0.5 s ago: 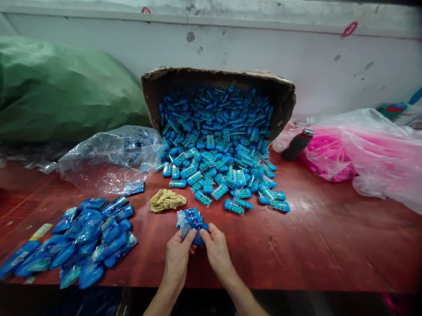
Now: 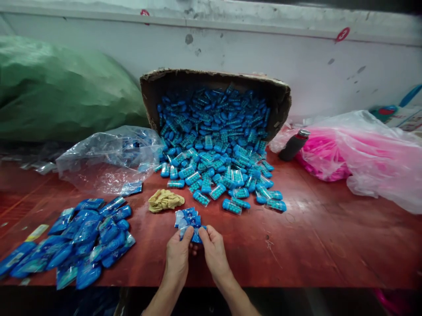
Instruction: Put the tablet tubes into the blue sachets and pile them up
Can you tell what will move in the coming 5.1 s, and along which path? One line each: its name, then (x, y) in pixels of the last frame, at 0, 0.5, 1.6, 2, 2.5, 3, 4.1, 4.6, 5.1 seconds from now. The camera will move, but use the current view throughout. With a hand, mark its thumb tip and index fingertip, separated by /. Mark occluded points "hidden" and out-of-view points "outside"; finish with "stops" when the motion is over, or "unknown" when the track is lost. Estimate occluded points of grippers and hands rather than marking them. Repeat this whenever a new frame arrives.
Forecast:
blue-capped tablet tube: (231, 206) (231, 206) (231, 206) (224, 204) (220, 205) (221, 223) (212, 238) (204, 246) (203, 247)
left hand: (194, 226)/(194, 234) (197, 232)/(194, 241) (198, 237)/(195, 245) (194, 239)/(192, 245) (195, 234)/(193, 240) (193, 233)/(192, 240) (197, 231)/(196, 232) (197, 233)/(200, 233) (200, 232)/(202, 234)
right hand: (201, 228)/(200, 239) (209, 223)/(206, 220) (218, 220)/(215, 207) (224, 205)/(219, 198) (219, 211)/(221, 205) (225, 221)/(226, 213) (213, 252)/(213, 242) (206, 261)/(208, 240) (204, 262)/(209, 249)

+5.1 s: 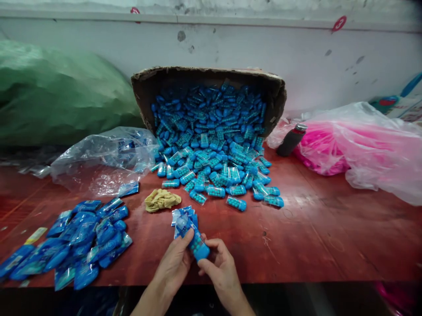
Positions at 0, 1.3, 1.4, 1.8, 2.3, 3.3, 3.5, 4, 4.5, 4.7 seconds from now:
blue sachet: (188, 231) (199, 245) (200, 247) (200, 240) (196, 249) (198, 250) (198, 250) (158, 238) (137, 210) (137, 210)
blue-capped tablet tube: (198, 246) (203, 253) (204, 253) (204, 242) (200, 252) (199, 252) (200, 252) hidden hidden hidden
left hand: (195, 230)/(197, 232) (202, 244)/(206, 241) (204, 245)/(208, 243) (206, 242)/(214, 242) (188, 233)/(191, 238) (199, 245)/(204, 238) (201, 245)/(207, 240) (147, 235)/(159, 230) (158, 233)/(160, 229) (168, 233)/(169, 231)
right hand: (199, 261)/(204, 248) (200, 275)/(203, 228) (201, 274)/(202, 229) (208, 255)/(207, 230) (201, 264)/(205, 233) (201, 273)/(205, 230) (203, 274)/(204, 232) (197, 258)/(196, 235) (173, 208)/(176, 199) (174, 199)/(173, 201)

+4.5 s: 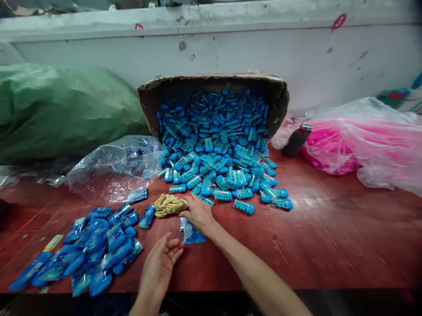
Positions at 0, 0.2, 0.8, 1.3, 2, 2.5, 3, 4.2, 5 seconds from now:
blue sachet: (147, 217) (147, 217) (139, 216) (122, 225) stops
blue-capped tablet tube: (244, 207) (244, 207) (244, 207) (244, 207) (244, 207) (244, 207) (244, 207) (244, 207) (234, 215)
left hand: (168, 238)/(170, 233) (178, 238)/(179, 236) (162, 227)/(158, 216) (181, 238)/(181, 226) (186, 232)/(182, 225) (190, 234)/(185, 228) (196, 233)/(196, 237) (197, 233)/(195, 243) (197, 237)/(195, 249)
right hand: (181, 212)/(184, 204) (182, 203)/(181, 205) (199, 230)/(196, 227) (202, 230)/(199, 225) (202, 228)/(200, 224) (200, 233)/(195, 231) (200, 231)/(202, 239) (218, 220)/(218, 220) (231, 211)/(229, 201)

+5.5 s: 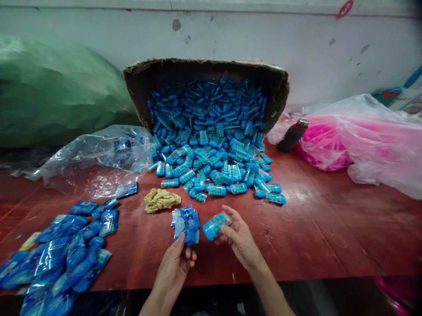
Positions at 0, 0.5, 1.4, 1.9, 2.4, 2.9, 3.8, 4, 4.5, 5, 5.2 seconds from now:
blue sachet: (188, 234) (185, 234) (187, 240) (185, 240) (187, 244) (184, 240) (194, 243) (195, 242) (198, 253) (197, 249) (196, 244)
blue-capped tablet tube: (216, 225) (214, 229) (209, 243) (207, 245) (204, 252) (199, 249) (202, 249) (202, 247) (200, 258) (200, 252) (199, 246)
left hand: (187, 233)/(186, 245) (180, 232)/(181, 245) (185, 236)/(185, 248) (181, 237)/(183, 247) (185, 239)/(188, 240) (188, 237)/(191, 241) (199, 244)/(203, 242) (198, 241)/(202, 243) (196, 246)/(200, 244) (203, 247)/(206, 244) (202, 244)/(207, 243)
right hand: (222, 225)/(223, 208) (215, 236)/(212, 222) (210, 252)/(202, 237) (209, 253)/(201, 235) (202, 258)/(197, 240) (204, 258)/(199, 238) (203, 262)/(203, 233) (204, 259)/(202, 239) (194, 282)/(197, 235) (198, 269)/(196, 239) (202, 259)/(199, 242)

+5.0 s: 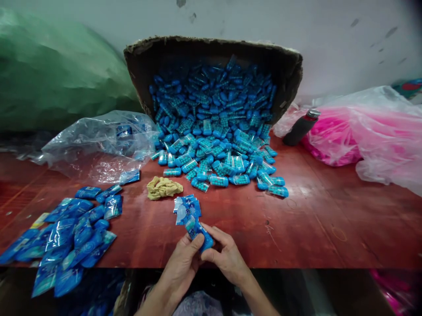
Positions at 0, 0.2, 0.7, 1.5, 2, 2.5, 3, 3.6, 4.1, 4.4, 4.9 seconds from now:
blue sachet: (199, 234) (198, 230) (198, 236) (195, 241) (195, 241) (193, 237) (102, 209) stops
blue-capped tablet tube: (200, 184) (200, 184) (200, 184) (200, 184) (200, 184) (200, 184) (200, 184) (198, 177) (210, 195) stops
left hand: (205, 233)/(207, 231) (204, 230)/(208, 230) (200, 230)/(201, 230) (195, 231)/(197, 236) (197, 233)/(201, 235) (197, 233)/(202, 230) (94, 230)/(120, 213) (178, 220)/(176, 210) (187, 226)/(188, 212) (184, 225)/(174, 211) (188, 220)/(186, 226)
right hand: (200, 253)/(198, 226) (203, 244)/(200, 228) (199, 255)/(203, 224) (201, 255)/(202, 225) (201, 254)/(200, 229) (204, 246)/(201, 227) (192, 221)/(190, 210) (190, 191)/(186, 187) (197, 218)/(194, 212) (193, 220)/(191, 216) (197, 216)/(193, 213)

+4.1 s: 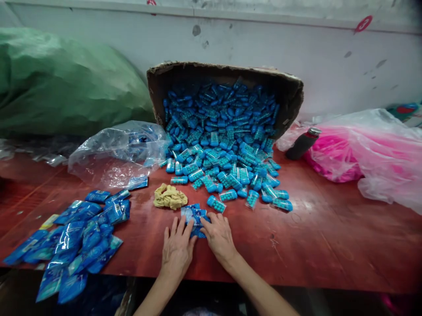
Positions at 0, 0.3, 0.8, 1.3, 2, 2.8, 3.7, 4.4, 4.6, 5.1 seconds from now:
blue sachet: (196, 228) (195, 229) (198, 236) (195, 230) (183, 235) (195, 230) (201, 233) stops
blue-capped tablet tube: (216, 205) (216, 205) (216, 205) (216, 205) (216, 205) (216, 205) (216, 205) (212, 201) (214, 204) (221, 220)
left hand: (193, 235)/(194, 221) (191, 233)/(180, 219) (195, 228)/(193, 235) (185, 234)/(180, 234) (187, 236)/(183, 241) (198, 230)/(196, 231) (204, 227)/(203, 233) (199, 230)/(197, 241) stops
right hand: (202, 227)/(200, 221) (200, 229)/(198, 225) (204, 225)/(200, 222) (205, 217)/(203, 224) (201, 217)/(200, 220) (200, 227)/(199, 229) (207, 226)/(208, 236) (212, 205)/(211, 197) (217, 204)/(212, 204) (226, 218)/(224, 203)

